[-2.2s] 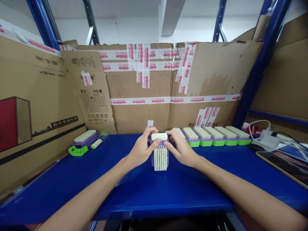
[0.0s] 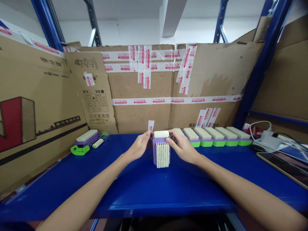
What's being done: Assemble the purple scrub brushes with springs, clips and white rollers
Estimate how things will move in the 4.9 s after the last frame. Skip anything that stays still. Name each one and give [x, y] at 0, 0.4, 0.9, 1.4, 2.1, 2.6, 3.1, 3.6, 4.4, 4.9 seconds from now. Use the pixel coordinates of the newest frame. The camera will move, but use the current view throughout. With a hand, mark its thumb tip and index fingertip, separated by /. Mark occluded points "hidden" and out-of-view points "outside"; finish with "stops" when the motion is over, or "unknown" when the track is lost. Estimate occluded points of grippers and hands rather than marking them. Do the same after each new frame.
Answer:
clear plastic clip cover: hidden [149, 142] [149, 142] [148, 142] [148, 142] [147, 140] [146, 133] [147, 136] [146, 133] [152, 128]
left hand: [151, 132]/[156, 139] [152, 142]/[152, 141] [152, 144]/[154, 138] [149, 142]/[150, 141] [148, 145]/[150, 139] [148, 144]/[148, 139] [149, 136]/[148, 129] [150, 137]/[150, 133] [151, 135]/[147, 131] [153, 130]/[147, 126]
right hand: [166, 139]/[165, 137] [168, 136]/[166, 134] [167, 139]/[165, 136] [167, 139]/[165, 135] [167, 139]/[165, 135] [167, 139]/[165, 135] [167, 139]/[165, 135] [167, 139]/[165, 135] [167, 138]/[165, 135] [169, 137]/[164, 128]

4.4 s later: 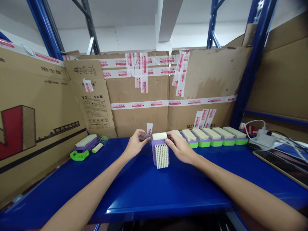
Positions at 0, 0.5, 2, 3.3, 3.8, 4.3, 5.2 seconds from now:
clear plastic clip cover: [144, 136] [150, 131] [155, 132] [159, 133] stops
left hand: [150, 138]/[146, 134] [151, 132]/[145, 129] [156, 137]/[151, 130] [157, 139]/[154, 129] [157, 139]/[155, 129] [157, 140]/[155, 128] [155, 141]/[158, 129]
right hand: [165, 140]/[163, 138] [166, 139]/[161, 131] [166, 142]/[163, 127] [165, 141]/[165, 127] [166, 141]/[166, 128] stops

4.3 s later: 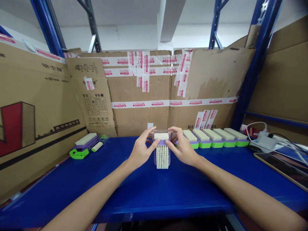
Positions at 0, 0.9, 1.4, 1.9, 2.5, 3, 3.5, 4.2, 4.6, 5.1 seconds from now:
left hand: [159, 139]/[156, 128] [156, 141]/[159, 129] [157, 140]/[160, 129] [157, 140]/[160, 131] [157, 140]/[160, 132] [157, 140]/[159, 132] [157, 141]/[160, 132] [160, 145]/[159, 132] [161, 146]/[160, 132] [161, 147]/[160, 132]
right hand: [167, 142]/[168, 131] [168, 139]/[168, 130] [169, 138]/[168, 129] [168, 139]/[168, 130] [168, 139]/[168, 131] [168, 139]/[168, 131] [167, 141]/[169, 135] [165, 145]/[168, 132] [164, 147]/[166, 131] [166, 144]/[166, 132]

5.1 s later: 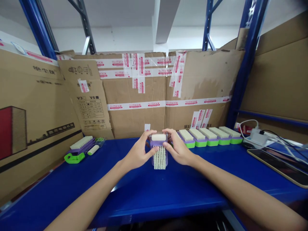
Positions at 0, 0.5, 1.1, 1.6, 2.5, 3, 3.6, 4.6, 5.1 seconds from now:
left hand: [158, 147]/[156, 133] [158, 147]/[156, 133] [157, 146]/[156, 133] [158, 148]/[156, 133] [159, 150]/[157, 133] [161, 155]/[157, 132] [162, 161]/[157, 131] [163, 157]/[154, 130] [163, 165]/[159, 141]
right hand: [163, 144]/[162, 132] [162, 145]/[162, 132] [161, 149]/[162, 132] [163, 143]/[162, 132] [161, 148]/[162, 133] [161, 149]/[162, 132] [163, 143]/[162, 132] [165, 138]/[162, 131] [166, 138]/[161, 131]

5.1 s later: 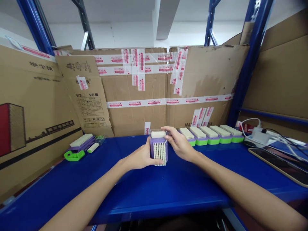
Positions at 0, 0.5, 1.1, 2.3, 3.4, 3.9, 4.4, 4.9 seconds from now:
left hand: [163, 163]/[159, 139] [161, 169]/[161, 142] [160, 162]/[161, 138] [158, 144]/[159, 135] [157, 145]/[157, 132] [159, 154]/[157, 134] [156, 167]/[158, 138] [155, 169]/[157, 139]
right hand: [166, 136]/[161, 129] [164, 138]/[161, 129] [162, 144]/[160, 128] [159, 151]/[160, 128] [157, 154]/[161, 124] [158, 165]/[155, 141] [161, 167]/[155, 140] [160, 166]/[156, 143]

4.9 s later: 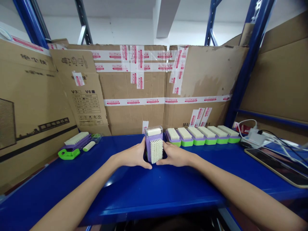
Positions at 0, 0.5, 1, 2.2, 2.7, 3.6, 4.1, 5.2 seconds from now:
purple and green scrub brush with white roller: [155, 146] [154, 145] [151, 142] [150, 150] [150, 150] [151, 150] [153, 152] [156, 146]
clear plastic clip cover: [154, 130] [154, 130] [150, 127] [157, 139] [156, 139] hidden hidden hidden
left hand: [152, 169]/[155, 138] [156, 164]/[155, 138] [154, 143]/[152, 135] [150, 139]/[148, 148] [149, 139]/[149, 147] [150, 139]/[148, 143] [150, 139]/[147, 144] [152, 141]/[149, 144]
right hand: [157, 165]/[153, 143] [155, 164]/[155, 145] [154, 157]/[160, 151] [157, 157]/[159, 156] [157, 159]/[157, 155] [154, 157]/[154, 144] [158, 153]/[150, 149] [159, 153]/[151, 150]

